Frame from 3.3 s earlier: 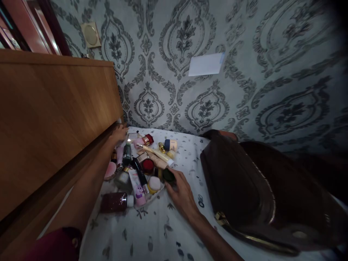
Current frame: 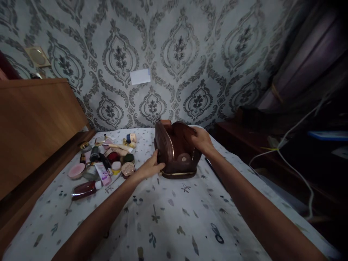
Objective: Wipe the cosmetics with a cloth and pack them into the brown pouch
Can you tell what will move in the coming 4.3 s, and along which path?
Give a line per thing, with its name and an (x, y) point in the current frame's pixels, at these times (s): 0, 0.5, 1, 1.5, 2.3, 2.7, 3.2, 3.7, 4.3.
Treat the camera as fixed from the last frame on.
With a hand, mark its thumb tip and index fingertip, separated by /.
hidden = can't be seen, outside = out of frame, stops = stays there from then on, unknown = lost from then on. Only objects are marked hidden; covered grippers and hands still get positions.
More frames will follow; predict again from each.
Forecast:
red jar with rose-gold lid: (128, 170) (128, 170) (128, 170) (127, 171) (127, 171) (127, 171) (128, 170) (136, 176) hidden
white wiping cloth: (113, 180) (113, 180) (113, 180) (113, 180) (113, 180) (108, 171) (111, 161) (133, 168) (133, 182)
left hand: (165, 163)/(161, 147) (155, 169)/(159, 159) (123, 172)/(128, 169) (108, 165)/(108, 166) (108, 171)/(110, 169) (107, 165)/(107, 165) (107, 166)/(111, 165) (132, 172)/(134, 162) (136, 169)/(133, 167)
right hand: (189, 133)/(186, 129) (190, 134)/(192, 125) (131, 178)/(132, 165) (133, 178)/(132, 166) (134, 179)/(132, 167) (134, 179)/(132, 167) (134, 179)/(132, 166) (134, 179)/(133, 174) (135, 184)/(134, 176)

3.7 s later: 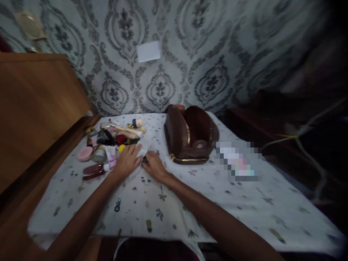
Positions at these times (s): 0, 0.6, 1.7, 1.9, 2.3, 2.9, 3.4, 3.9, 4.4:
white wiping cloth: (142, 152) (144, 164) (141, 163) (140, 161) (139, 162) (140, 162) (141, 162) (138, 160) (141, 160)
left hand: (140, 156)/(142, 146) (144, 153)/(141, 151) (140, 156)/(140, 151) (137, 153)/(138, 154) (138, 154)/(139, 151) (138, 154)/(139, 151) (142, 157)/(140, 151) (136, 150)/(135, 157) (144, 157)/(139, 147)
right hand: (142, 162)/(141, 158) (143, 166)/(143, 159) (140, 167)/(140, 158) (138, 169)/(140, 158) (138, 168)/(141, 158) (138, 168)/(141, 158) (141, 166)/(141, 160) (138, 169)/(139, 156) (143, 160)/(142, 152)

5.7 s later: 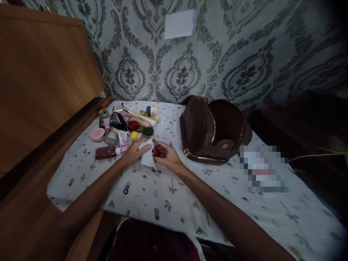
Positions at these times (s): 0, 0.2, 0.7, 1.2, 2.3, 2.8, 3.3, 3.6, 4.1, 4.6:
red jar with rose-gold lid: (157, 152) (159, 152) (148, 158) (157, 143) (154, 159) (158, 152) (163, 148) (161, 150) (166, 147) (170, 145)
white wiping cloth: (147, 154) (149, 155) (146, 151) (152, 149) (153, 149) (148, 147) (151, 151) (148, 150) (160, 150) (160, 149)
left hand: (150, 144)/(151, 145) (155, 153)/(153, 147) (147, 142)/(144, 148) (155, 149)/(154, 141) (151, 143)/(152, 149) (149, 150)/(156, 144) (152, 154)/(157, 149) (151, 149)/(157, 142) (154, 158)/(168, 151) (153, 157)/(163, 157)
right hand: (151, 159)/(151, 140) (150, 161)/(154, 137) (145, 167)/(150, 138) (157, 147)/(157, 139) (158, 158)/(157, 145) (164, 148)/(157, 146) (170, 144)/(166, 145) (163, 148)/(161, 140) (168, 140)/(165, 144) (172, 138)/(164, 148)

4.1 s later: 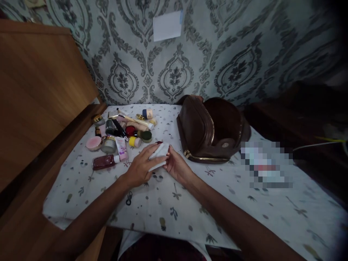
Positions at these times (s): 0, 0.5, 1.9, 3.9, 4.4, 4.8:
white wiping cloth: (159, 155) (160, 155) (148, 155) (155, 166) stops
left hand: (154, 164)/(168, 157) (153, 164)/(163, 162) (147, 158)/(152, 146) (159, 166)/(160, 163) stops
right hand: (167, 145)/(164, 149) (170, 142)/(163, 153) (160, 159)/(164, 144) unknown

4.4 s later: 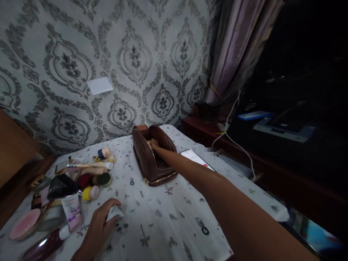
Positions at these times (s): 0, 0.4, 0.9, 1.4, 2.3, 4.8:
white wiping cloth: (114, 213) (114, 213) (112, 214) (114, 211) (89, 197) (31, 186)
left hand: (117, 212)/(119, 207) (116, 213)/(119, 208) (115, 214)/(119, 208) (114, 216)/(121, 209) (87, 205)/(92, 188) (33, 189)/(40, 179)

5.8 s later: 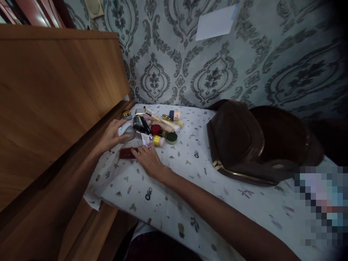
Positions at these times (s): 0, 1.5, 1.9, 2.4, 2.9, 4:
white wiping cloth: (124, 128) (168, 166) (188, 175) (185, 163) (188, 168) hidden
frosted grey jar with gold lid: (129, 134) (180, 167) (188, 175) (182, 171) (185, 172) (183, 170)
left hand: (130, 135)/(129, 121) (174, 169)/(178, 159) (193, 187)/(193, 166) (188, 159)/(185, 163) (189, 168)/(190, 159) (193, 155)/(186, 163)
right hand: (138, 155)/(133, 150) (177, 181)/(178, 160) (178, 180)/(178, 164) (178, 181)/(178, 165) (178, 180)/(179, 162) (178, 182)/(191, 149)

